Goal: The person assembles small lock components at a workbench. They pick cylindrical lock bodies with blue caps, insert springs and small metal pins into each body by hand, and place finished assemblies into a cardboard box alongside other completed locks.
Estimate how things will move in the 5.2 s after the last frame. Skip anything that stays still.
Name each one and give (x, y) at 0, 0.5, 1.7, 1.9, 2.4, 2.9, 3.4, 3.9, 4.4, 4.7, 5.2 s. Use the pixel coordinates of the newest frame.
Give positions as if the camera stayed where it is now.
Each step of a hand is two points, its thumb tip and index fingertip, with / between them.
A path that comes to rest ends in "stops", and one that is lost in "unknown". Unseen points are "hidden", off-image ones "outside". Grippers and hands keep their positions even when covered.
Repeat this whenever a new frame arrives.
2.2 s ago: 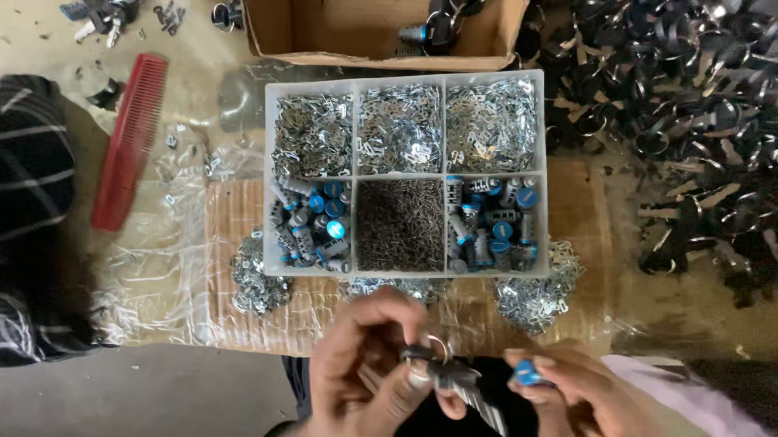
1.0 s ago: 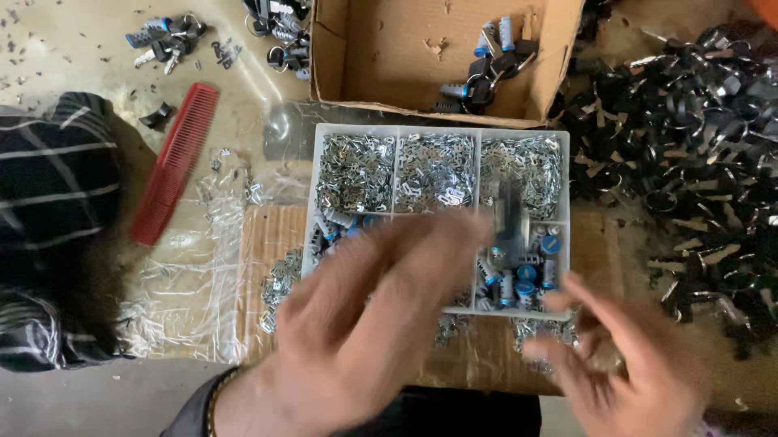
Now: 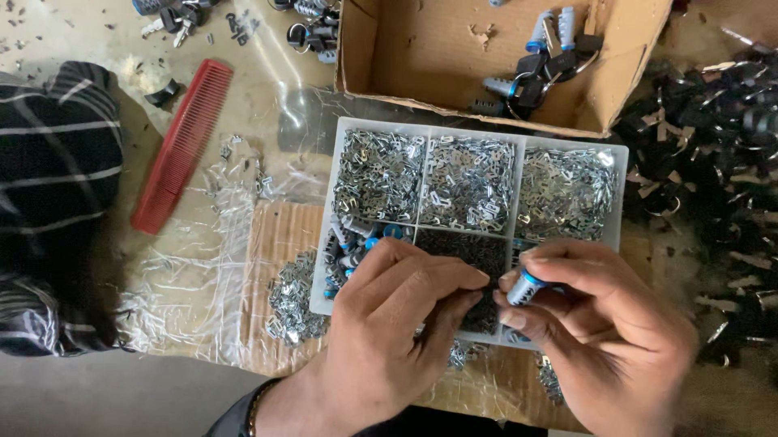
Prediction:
blue-capped lock cylinder: (524, 288) (532, 277) (510, 283) (520, 273) (515, 291) (512, 291) (507, 290) (520, 275) (515, 284) (525, 270) (516, 287)
left hand: (471, 294)/(476, 273) (474, 298)/(481, 277) (502, 284)/(504, 270) (476, 268)/(461, 265) (492, 289)/(487, 271) (496, 287)/(475, 279) (491, 299)/(479, 293) (478, 281)/(480, 258) (490, 290)/(471, 287) (455, 278)/(470, 251) (490, 285)/(466, 283)
right hand: (519, 310)/(539, 264) (522, 300)/(551, 266) (518, 300)/(526, 264) (519, 291)/(534, 244) (521, 307)/(533, 272) (515, 313)/(528, 277) (506, 308)/(521, 280) (518, 299)/(539, 250) (521, 302)/(534, 270) (524, 291)/(546, 245) (516, 306)/(534, 269)

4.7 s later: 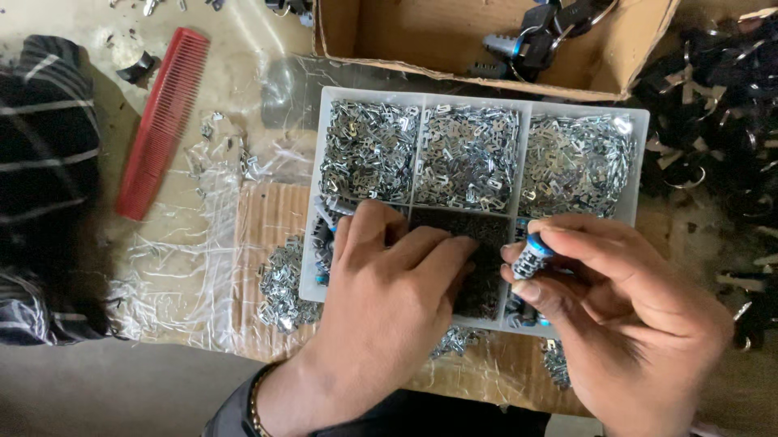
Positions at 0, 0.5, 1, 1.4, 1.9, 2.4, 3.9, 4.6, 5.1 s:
blue-capped lock cylinder: (531, 257) (521, 276) (523, 294) (522, 286) (522, 268) (513, 273) outside (670, 400) outside
left hand: (455, 267)/(470, 238) (491, 275)/(465, 273) (495, 288)/(454, 283) (514, 302)/(471, 277) (480, 292)/(468, 258) (473, 290)/(466, 264) outside (520, 381)/(505, 341) (450, 426)/(468, 402)
right hand: (530, 280)/(554, 230) (521, 295)/(541, 256) (505, 298)/(544, 277) (509, 293)/(536, 270) (524, 285)/(548, 244) (515, 295)/(535, 250) outside/(663, 435) (652, 426)/(699, 393) outside/(550, 435)

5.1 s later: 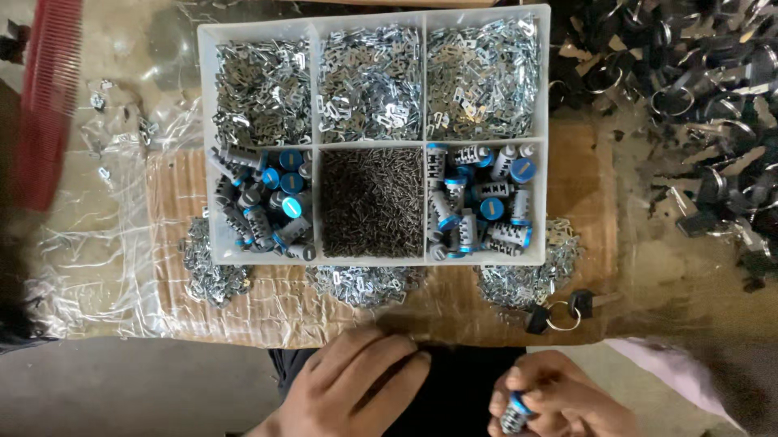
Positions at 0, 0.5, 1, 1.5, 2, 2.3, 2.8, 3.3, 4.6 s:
blue-capped lock cylinder: (515, 413) (497, 387) (482, 371) (468, 386) (448, 393) (443, 403) (496, 398) (448, 391) (433, 382)
left hand: (404, 376)/(417, 349) (438, 351)/(440, 324) (304, 333)/(262, 293) (302, 351)/(294, 303) (418, 400)/(412, 390) (433, 395)/(417, 388) (450, 373)/(451, 337) (413, 405)/(409, 400) (377, 390)/(371, 383)
right hand: (541, 398)/(518, 375) (501, 420)/(512, 372) (494, 344)/(475, 340) (482, 358)/(463, 353) (451, 420)/(456, 372) (450, 422)/(457, 376) (497, 420)/(507, 377) (446, 418)/(455, 370) (440, 413)/(444, 362)

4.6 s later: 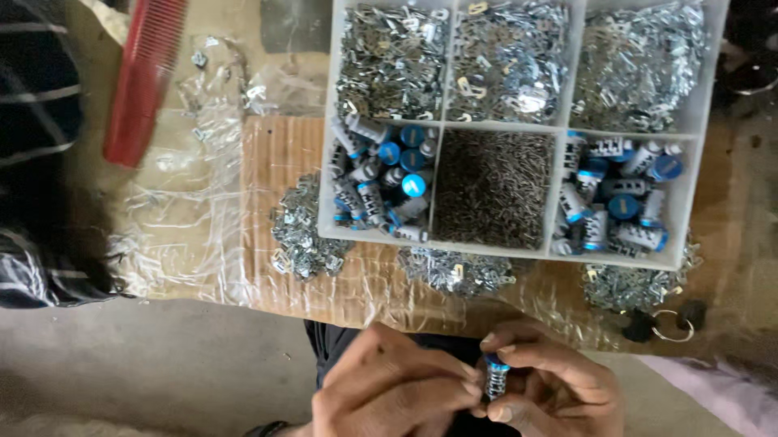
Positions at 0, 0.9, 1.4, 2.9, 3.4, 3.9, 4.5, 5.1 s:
blue-capped lock cylinder: (496, 376) (611, 410) (547, 403) (586, 423) (485, 391) (510, 392) (467, 369) (475, 390)
left hand: (457, 379)/(459, 372) (499, 361)/(517, 338) (440, 346)/(440, 343) (434, 352)/(459, 325) (376, 367)/(382, 321) (413, 347)/(412, 301) (450, 399)/(447, 384) (378, 327)/(356, 278)
right hand: (501, 408)/(511, 358) (559, 424)/(584, 379) (512, 428)/(528, 377) (586, 408)/(577, 392) (511, 365)/(489, 351) (547, 370)/(528, 358) (495, 404)/(500, 351) (499, 355)/(489, 347)

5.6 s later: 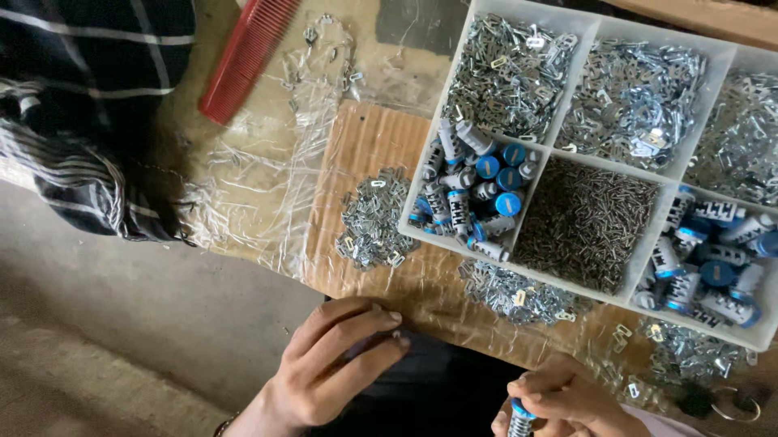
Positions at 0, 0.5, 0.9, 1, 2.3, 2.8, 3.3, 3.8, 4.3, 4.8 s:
blue-capped lock cylinder: (520, 420) (516, 399) (531, 420) (511, 430) outside outside stops
black-headed keys on a ring: (726, 402) (726, 402) (726, 402) (726, 402) outside outside stops
blue-capped lock cylinder: hidden hidden hidden hidden hidden (704, 221) (652, 242) (643, 256) (630, 257) (637, 256)
left hand: (397, 360)/(405, 334) (504, 420)/(520, 404) outside/(509, 429) outside/(555, 423) (521, 291)/(573, 266) (563, 237)/(560, 228) (625, 250)/(654, 225) (630, 256)/(628, 236) (607, 271)/(627, 250) (615, 253)/(617, 235)
right hand: (555, 398)/(544, 387) outside/(524, 392) (499, 435)/(514, 397) outside/(525, 412) (690, 329)/(743, 294) (722, 225)/(731, 175) (637, 265)/(684, 218) (642, 282)/(686, 239) (627, 279)/(664, 235) (643, 281)/(677, 240)

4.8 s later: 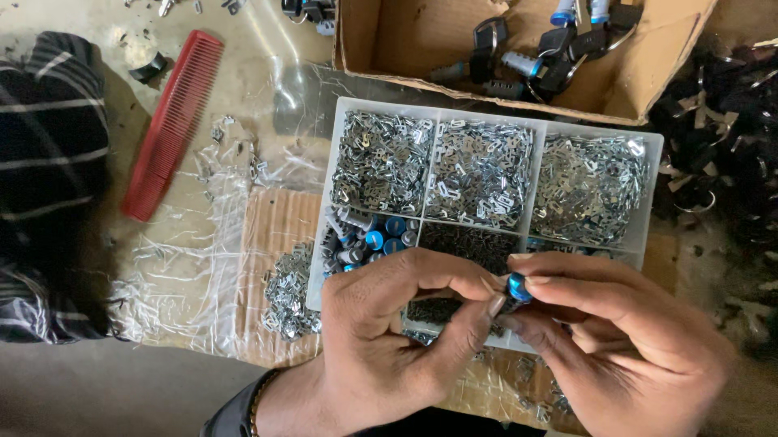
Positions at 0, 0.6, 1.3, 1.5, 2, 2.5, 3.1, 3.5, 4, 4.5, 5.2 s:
blue-capped lock cylinder: (514, 293) (518, 288) (516, 299) (515, 292) (524, 282) (514, 291) (523, 305) (519, 308) (533, 274) (521, 290) (520, 296)
left hand: (485, 298)/(478, 285) (487, 297)/(476, 279) (500, 305)/(484, 286) (495, 302)/(472, 279) (480, 303)/(483, 291) (484, 307)/(491, 285) (498, 305)/(474, 291) (501, 306)/(472, 294) (465, 272)/(473, 255) (486, 296)/(476, 276) (484, 308)/(476, 295)
right hand: (525, 312)/(537, 277) (530, 306)/(544, 266) (517, 315)/(537, 294) (528, 294)/(532, 269) (535, 297)/(545, 258) (533, 306)/(536, 272) (514, 317)/(538, 285) (506, 319)/(531, 289) (531, 292)/(558, 244) (525, 297)/(542, 260) (524, 310)/(542, 278)

